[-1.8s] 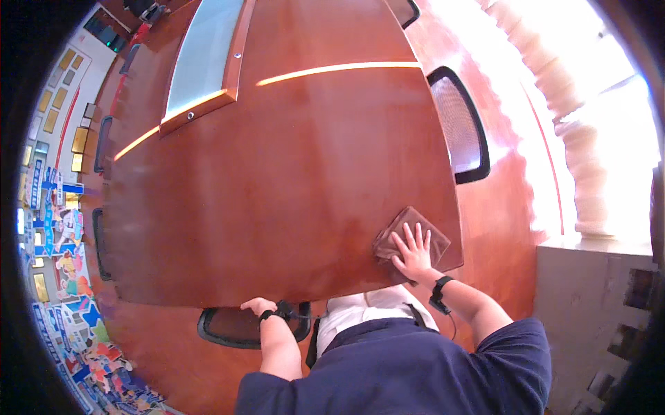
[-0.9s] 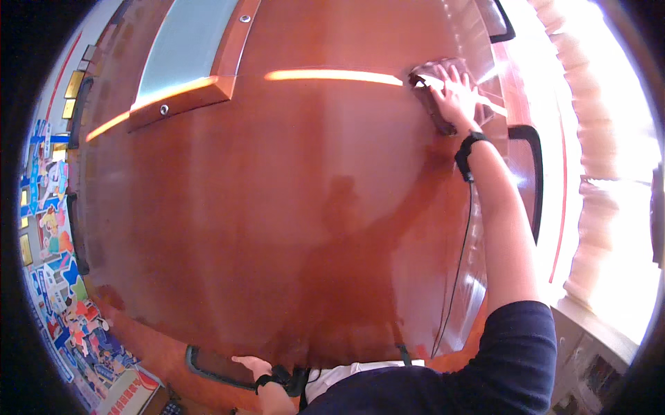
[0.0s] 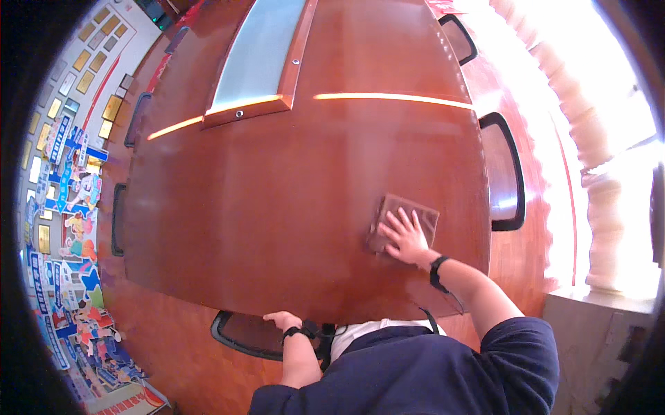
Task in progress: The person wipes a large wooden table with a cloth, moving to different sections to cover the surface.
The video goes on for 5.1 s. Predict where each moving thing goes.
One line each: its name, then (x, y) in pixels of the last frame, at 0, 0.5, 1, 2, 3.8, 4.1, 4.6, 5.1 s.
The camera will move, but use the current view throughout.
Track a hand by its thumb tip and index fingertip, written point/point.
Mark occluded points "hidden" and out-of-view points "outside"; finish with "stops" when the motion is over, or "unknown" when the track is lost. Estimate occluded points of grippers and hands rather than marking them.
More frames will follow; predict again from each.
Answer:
folded brown cloth: (403, 227) (392, 277) (379, 154) (359, 175) (315, 122) (326, 232) (461, 252) (404, 225)
left hand: (262, 317)/(283, 313) (261, 319)/(282, 315) (262, 326)/(279, 325) (261, 320)/(282, 319) (267, 331)/(285, 334) (263, 319)/(283, 317) (259, 314)/(282, 309) (258, 320)/(279, 315)
right hand: (388, 247)/(383, 225) (377, 280)/(392, 253) (365, 149)/(375, 126) (344, 178)/(348, 155) (305, 136)/(304, 115) (323, 262)/(311, 240) (444, 262)/(458, 243) (392, 251)/(388, 226)

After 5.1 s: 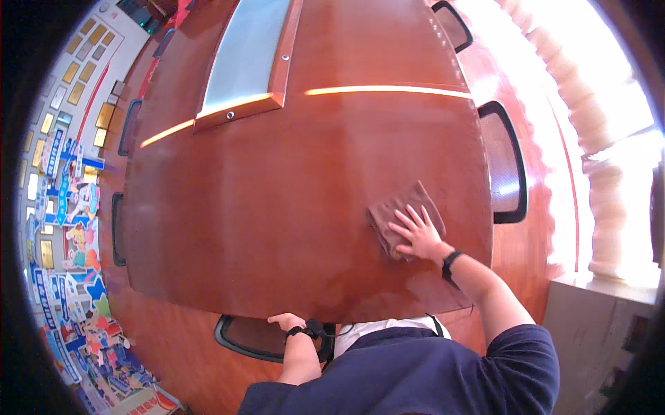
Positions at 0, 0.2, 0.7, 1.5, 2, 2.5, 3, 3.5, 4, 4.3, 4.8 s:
folded brown cloth: (406, 220) (374, 137) (390, 75) (467, 190) (439, 278) (448, 288) (450, 287) (449, 276) (448, 227) (449, 198) (446, 179)
right hand: (395, 247)/(390, 222) (362, 158)/(360, 134) (379, 84)/(385, 68) (444, 210)/(456, 190) (421, 297)/(432, 275) (432, 308)/(439, 288) (488, 317)/(492, 304) (508, 338)/(510, 331) (531, 276)/(530, 270) (538, 259)/(537, 255) (541, 197)/(537, 196)

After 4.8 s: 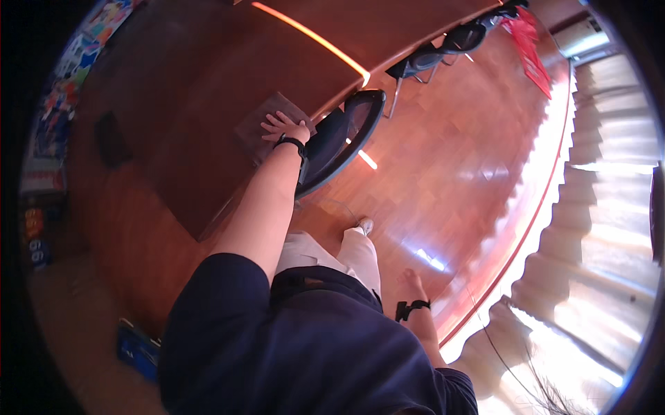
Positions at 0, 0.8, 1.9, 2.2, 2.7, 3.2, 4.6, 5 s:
folded brown cloth: (274, 127) (309, 110) hidden hidden (320, 19) hidden (378, 48) (386, 46)
left hand: (303, 123)/(277, 113) (330, 100)/(317, 91) (372, 70)/(367, 67) (328, 86)/(318, 82) (316, 97)/(302, 99) (324, 111)/(309, 110) (309, 96)/(294, 94) (307, 93)/(293, 92)
right hand: (406, 271)/(406, 268) (452, 175)/(450, 168) (380, 63)/(368, 50) unknown

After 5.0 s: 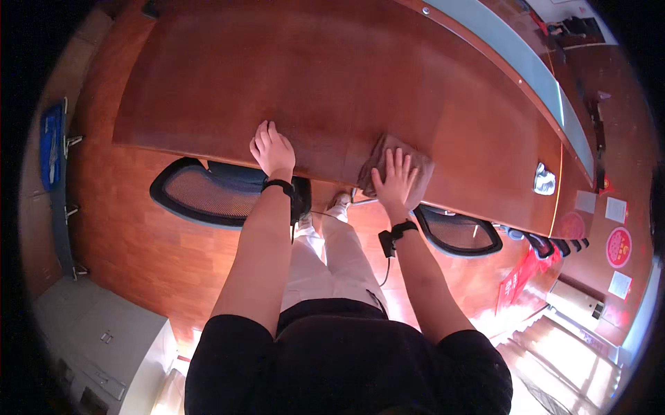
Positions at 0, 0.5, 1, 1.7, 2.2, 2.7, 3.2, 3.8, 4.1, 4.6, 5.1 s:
folded brown cloth: (396, 171) (421, 145) (436, 46) (434, 34) (430, 100) (412, 172) (433, 172) (454, 173) (462, 157) (454, 170) (363, 150)
left hand: (278, 134)/(270, 121) (278, 144)/(269, 129) (269, 161)/(260, 146) (267, 163)/(259, 146) (277, 144)/(269, 130) (283, 132)/(273, 119) (278, 135)/(270, 122) (254, 156)/(240, 151) (239, 175)/(224, 171) (185, 204)/(171, 218) (205, 203)/(185, 222)
right hand: (374, 169)/(391, 149) (400, 140)/(412, 121) (418, 38)/(427, 27) (417, 26)/(427, 17) (412, 93)/(423, 78) (390, 168)/(405, 150) unknown

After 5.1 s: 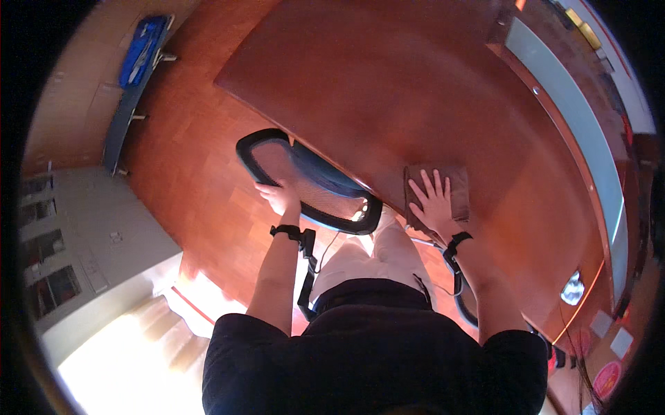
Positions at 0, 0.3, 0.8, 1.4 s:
folded brown cloth: (436, 197) (382, 160) (308, 114) (317, 122)
left hand: (279, 177)/(253, 185) (278, 187)/(253, 190) (295, 191)/(270, 196) (286, 191)/(281, 191)
right hand: (412, 204)/(411, 182) (356, 178)/(344, 155) (286, 136)/(273, 117) (297, 146)/(287, 119)

